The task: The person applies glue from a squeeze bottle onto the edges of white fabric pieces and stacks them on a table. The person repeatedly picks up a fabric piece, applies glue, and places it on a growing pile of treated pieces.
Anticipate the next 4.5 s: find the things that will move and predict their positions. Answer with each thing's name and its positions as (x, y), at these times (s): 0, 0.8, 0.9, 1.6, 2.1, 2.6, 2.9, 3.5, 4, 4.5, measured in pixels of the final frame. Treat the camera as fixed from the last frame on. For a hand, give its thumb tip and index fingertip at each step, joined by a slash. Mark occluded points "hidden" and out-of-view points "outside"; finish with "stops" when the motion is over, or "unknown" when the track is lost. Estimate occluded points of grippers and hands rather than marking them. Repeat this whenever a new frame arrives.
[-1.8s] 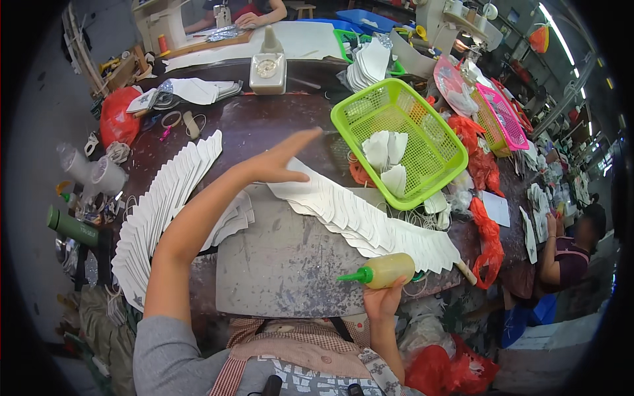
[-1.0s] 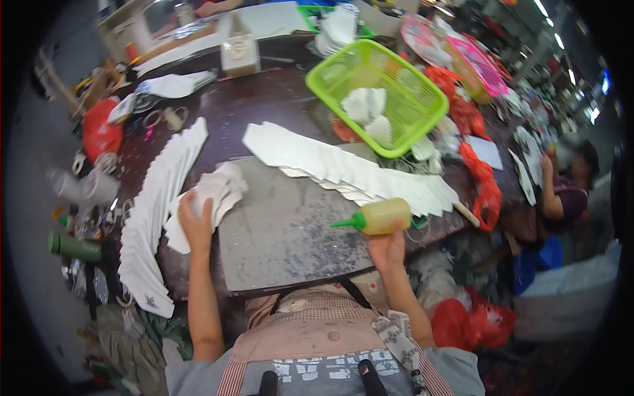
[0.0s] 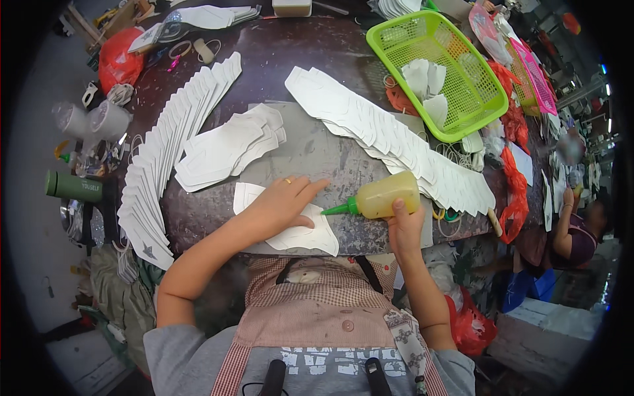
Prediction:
yellow glue squeeze bottle with green nozzle: (384, 196) (385, 206) (387, 210) (388, 251) (434, 220) (437, 216) (436, 212) (437, 208) (436, 209) (387, 202)
white fabric piece: (287, 220) (289, 221) (289, 221) (287, 220) (330, 51) (323, 54) stops
white fabric piece: (220, 148) (220, 148) (220, 148) (220, 148) (220, 148) (220, 148) (219, 149) (217, 154) (214, 154) (268, 214)
left hand: (310, 227)/(328, 180) (312, 226)/(327, 176) (311, 226)/(326, 176) (307, 223)/(312, 192) (328, 34)/(324, 30) (250, 112)/(247, 94) (244, 153)/(228, 126) (238, 144)/(222, 132) (231, 146)/(213, 134) (293, 226)/(295, 200)
right hand: (398, 197)/(393, 186) (394, 205)/(392, 194) (396, 210)/(395, 197) (402, 256)/(398, 241) (453, 231)/(442, 208) (456, 227)/(444, 205) (456, 223)/(444, 201) (458, 218)/(446, 196) (456, 217)/(444, 195) (405, 203)/(397, 189)

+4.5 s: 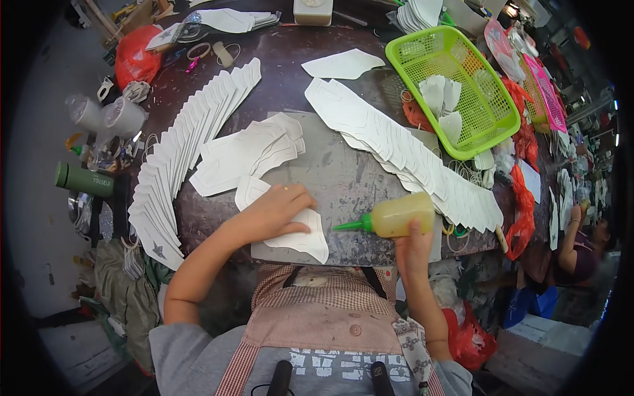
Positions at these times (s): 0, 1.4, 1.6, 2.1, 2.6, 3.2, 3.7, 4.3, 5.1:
yellow glue squeeze bottle with green nozzle: (400, 216) (382, 244) (400, 237) (390, 233) (437, 231) (436, 232) (432, 222) (429, 230) (434, 224)
white fabric piece: (284, 222) (282, 222) (281, 229) (275, 232) (317, 127) (348, 59) (334, 65) stops
left hand: (307, 234)/(311, 209) (309, 236)/(316, 176) (304, 236)/(301, 178) (304, 236)/(296, 177) (303, 111)/(295, 80) (325, 60)/(328, 40) (315, 55)/(311, 42) (325, 64)/(327, 55) (254, 148)/(249, 126)
right hand: (417, 217)/(410, 203) (392, 246)/(390, 233) (414, 240)/(407, 227) (400, 235)/(400, 222) (457, 242)/(443, 218) (455, 244)/(442, 222) (449, 234)/(441, 212) (446, 242)/(436, 222) (452, 233)/(442, 213)

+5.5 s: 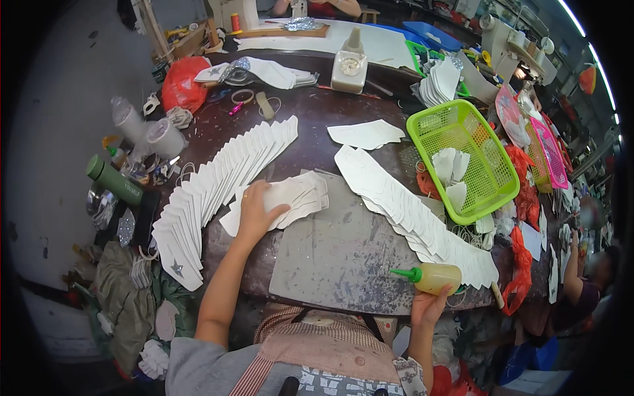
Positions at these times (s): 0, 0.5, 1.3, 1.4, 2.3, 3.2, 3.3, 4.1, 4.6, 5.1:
yellow glue squeeze bottle with green nozzle: (436, 278) (408, 274) (391, 273) (391, 273) (399, 291) (437, 290) (437, 290) (436, 281) (447, 289) (443, 281)
white fabric piece: (267, 203) (307, 259) (306, 260) (306, 261) (295, 274) (359, 128) (361, 129) (359, 139) stops
left hand: (283, 206)/(268, 187) (329, 282)/(353, 245) (327, 283)/(347, 243) (327, 283)/(347, 242) (326, 278)/(326, 247) (369, 125)/(372, 107) (370, 122)/(372, 106) (389, 356)/(439, 279) (422, 255)/(441, 178) (281, 195)/(270, 184)
right hand: (451, 286)/(444, 269) (421, 278)/(421, 262) (397, 272)/(398, 264) (397, 274)/(399, 265) (409, 293)/(407, 283) (450, 301)/(445, 282) (450, 301)/(445, 282) (453, 293)/(445, 276) (459, 298)/(454, 280) (457, 289)/(450, 272)

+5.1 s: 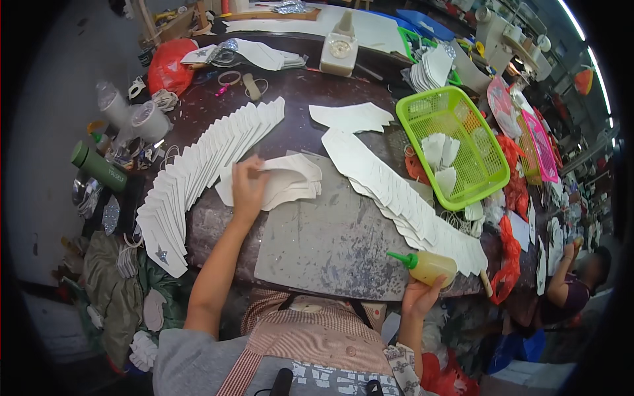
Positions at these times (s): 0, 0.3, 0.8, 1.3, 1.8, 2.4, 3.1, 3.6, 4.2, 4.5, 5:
yellow glue squeeze bottle with green nozzle: (432, 267) (421, 269) (382, 242) (383, 255) (393, 281) (389, 274) (424, 274) (423, 269) (426, 267) (426, 269) (388, 252)
white fabric piece: (267, 178) (292, 255) (295, 250) (295, 250) (287, 260) (284, 262) (340, 124) stops
white fabric piece: hidden (270, 179) (270, 179) (270, 179) (270, 179) (270, 179) (270, 179) (270, 178) (270, 181) (283, 185) (301, 255)
left hand: (268, 176)/(256, 165) (311, 260)/(325, 227) (313, 265)/(335, 226) (314, 263)/(335, 226) (307, 262)/(313, 226) (304, 262)/(300, 226) (344, 121)/(345, 103) (286, 191)/(277, 166) (280, 180)/(267, 159) (280, 184)/(282, 172) (321, 278)/(335, 231)
right hand: (446, 276)/(439, 259) (436, 277)/(431, 257) (392, 239)/(388, 235) (392, 254)/(390, 246) (406, 281)/(398, 273) (400, 275)/(398, 267) (440, 285)/(431, 265) (439, 279)/(432, 260) (441, 277)/(435, 258) (441, 277)/(433, 258) (396, 256)/(396, 244)

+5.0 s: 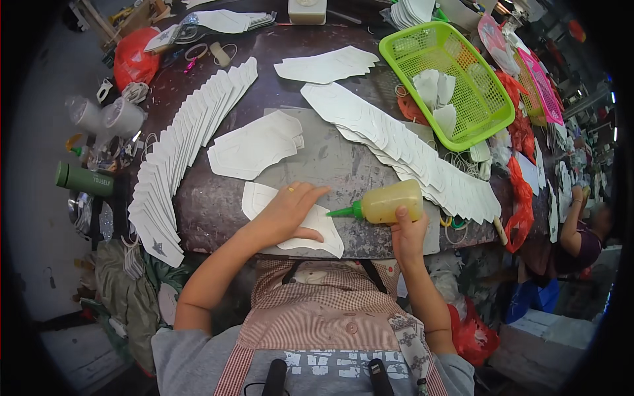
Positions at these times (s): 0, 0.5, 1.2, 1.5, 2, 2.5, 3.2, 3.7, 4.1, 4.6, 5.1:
yellow glue squeeze bottle with green nozzle: (390, 203) (389, 208) (396, 243) (393, 250) (442, 225) (442, 220) (407, 213) (388, 204) (390, 224) (408, 240) (396, 236)
white fabric piece: (294, 220) (293, 219) (294, 221) (293, 221) (315, 66) (303, 71) stops
white fabric piece: (252, 147) (252, 147) (252, 147) (252, 147) (252, 147) (258, 146) (294, 222) (293, 221) (294, 221) (283, 238) (283, 238)
left hand: (320, 241)/(327, 188) (321, 241)/(328, 185) (320, 239)/(326, 185) (317, 236)/(318, 188) (315, 48)/(316, 45) (266, 135)/(258, 113) (314, 230)/(322, 211) (317, 236)/(319, 211) (316, 236)/(318, 211) (305, 236)/(295, 215) (303, 236)/(291, 215)
right hand: (400, 207)/(399, 193) (397, 208)/(397, 196) (407, 243)/(404, 232) (404, 253)/(403, 240) (464, 235)/(447, 210) (464, 230)/(447, 208) (422, 215)/(418, 199) (397, 204)/(394, 196) (397, 223)/(397, 210) (419, 242)/(412, 231) (405, 239)/(404, 226)

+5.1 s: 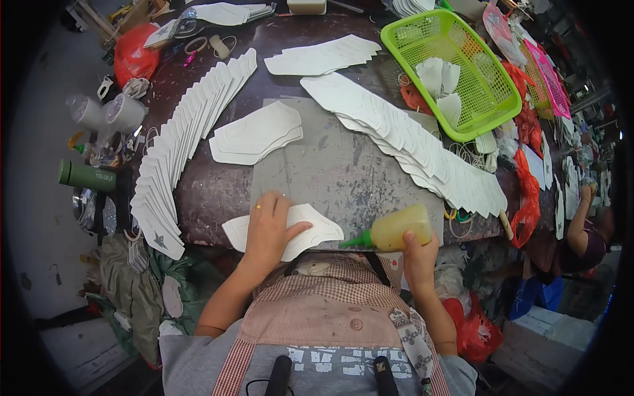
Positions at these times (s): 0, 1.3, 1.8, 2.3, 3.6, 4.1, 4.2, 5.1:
yellow glue squeeze bottle with green nozzle: (399, 229) (433, 208) (430, 209) (390, 188) (397, 241) (439, 214) stops
white fabric piece: (283, 230) (296, 66) (296, 66) (296, 66) (296, 66) hidden hidden hidden
white fabric piece: (255, 131) (255, 131) (291, 216) (292, 210) (296, 209) (300, 71) (292, 71) (290, 70)
left hand: (303, 227)/(291, 206) (274, 143)/(251, 113) (301, 211)/(312, 194) (315, 222)/(319, 194) (313, 219)/(316, 192) (300, 58)/(299, 49) (292, 60)/(291, 50) (277, 134)/(263, 118)
right hand: (408, 232)/(408, 219) (452, 219)/(441, 197) (450, 216)/(436, 197) (399, 186)/(396, 179) (401, 245)/(404, 233) (456, 226)/(447, 201) (457, 219)/(446, 196) (456, 218)/(448, 197)

